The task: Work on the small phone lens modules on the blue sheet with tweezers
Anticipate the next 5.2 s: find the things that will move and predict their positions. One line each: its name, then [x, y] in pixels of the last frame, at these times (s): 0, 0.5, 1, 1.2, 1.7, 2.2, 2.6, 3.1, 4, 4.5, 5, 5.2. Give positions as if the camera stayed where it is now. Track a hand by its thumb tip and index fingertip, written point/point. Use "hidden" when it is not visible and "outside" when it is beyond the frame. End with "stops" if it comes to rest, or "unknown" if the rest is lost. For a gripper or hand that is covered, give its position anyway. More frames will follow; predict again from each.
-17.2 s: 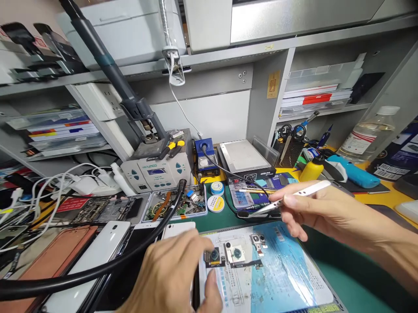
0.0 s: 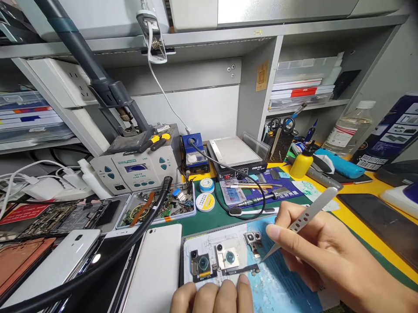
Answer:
metal tweezers: [300, 223] [297, 225] [296, 224] [295, 218] [299, 208] [320, 222] [305, 209] [303, 213] [303, 225] stops
silver camera module with long flex cable: [229, 257] [229, 257] [229, 257] [229, 257] [230, 259] [234, 226] [238, 224] [244, 233] [253, 239] stops
right hand: [263, 233]/[291, 254] [260, 239]/[286, 255] [261, 236]/[283, 251] [261, 227]/[283, 248] [268, 212]/[294, 234] [286, 193]/[302, 232] [271, 218]/[273, 228] [272, 226]/[298, 244] [267, 264]/[304, 266] [274, 270]/[299, 259] [272, 271]/[296, 264] [267, 268]/[296, 263]

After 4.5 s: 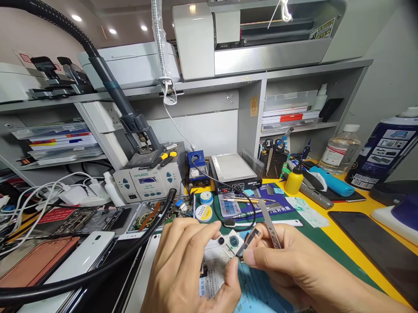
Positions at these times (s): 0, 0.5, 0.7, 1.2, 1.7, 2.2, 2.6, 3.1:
left hand: [220, 255]/[221, 228] [218, 255]/[221, 229] [218, 256]/[222, 229] [217, 254]/[219, 229] [216, 253]/[219, 230] [212, 252]/[213, 227] [212, 246]/[210, 225] [217, 249]/[215, 229]
right hand: [245, 264]/[267, 258] [244, 265]/[265, 262] [240, 262]/[265, 262] [240, 251]/[263, 254] [243, 239]/[276, 254] [251, 229]/[274, 253] [238, 242]/[265, 261] [237, 262]/[274, 269]

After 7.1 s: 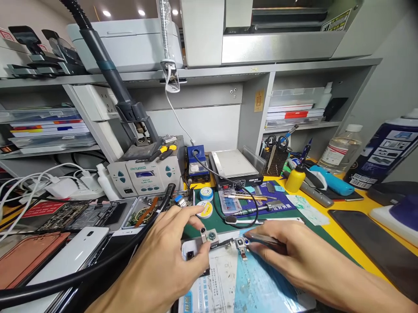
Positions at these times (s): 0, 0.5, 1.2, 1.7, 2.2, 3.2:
metal tweezers: [265, 241] [278, 229] [280, 225] [299, 195] [305, 188] [284, 218]
silver camera module with long flex cable: [211, 237] [222, 246] [223, 248] [227, 255] stops
small dual-lens camera module: [242, 244] [256, 237] [259, 234] [259, 237] stops
left hand: [200, 237]/[204, 213] [210, 247]/[218, 219] [213, 247]/[224, 226] [233, 275]/[245, 237] [234, 278]/[250, 246] [178, 238]/[191, 227]
right hand: [254, 243]/[254, 255] [269, 237]/[267, 246] [271, 231]/[268, 238] [286, 178]/[277, 197] [297, 179]/[301, 204] [267, 226]/[273, 242]

